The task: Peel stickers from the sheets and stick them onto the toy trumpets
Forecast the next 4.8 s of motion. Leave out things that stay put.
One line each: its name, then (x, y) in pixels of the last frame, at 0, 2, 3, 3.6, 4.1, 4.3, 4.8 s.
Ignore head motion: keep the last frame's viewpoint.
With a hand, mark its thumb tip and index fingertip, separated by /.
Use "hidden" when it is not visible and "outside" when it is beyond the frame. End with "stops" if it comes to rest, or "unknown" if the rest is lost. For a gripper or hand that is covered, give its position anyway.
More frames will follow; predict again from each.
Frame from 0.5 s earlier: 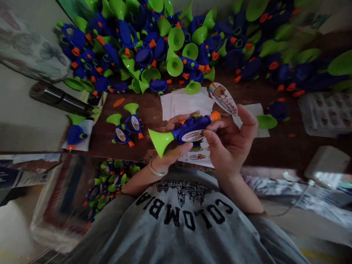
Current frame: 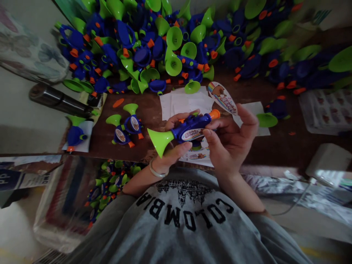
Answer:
blue toy trumpet with green bell: (190, 129) (193, 115) (196, 118) (199, 117) (114, 114) (116, 118) (121, 120)
oval cartoon sticker: (222, 98) (197, 111) (196, 128) (198, 127) (155, 123) (144, 122) (121, 119)
left hand: (193, 144)/(184, 113) (192, 134)/(184, 108) (190, 138)/(188, 115) (192, 140)/(190, 116) (130, 128)/(122, 113) (133, 132)/(124, 117) (186, 137)/(182, 125)
right hand: (202, 131)/(236, 106) (200, 146)/(212, 120) (201, 124)/(206, 122) (200, 122)/(217, 105) (207, 124)/(217, 108) (199, 123)/(210, 108) (201, 121)/(211, 105)

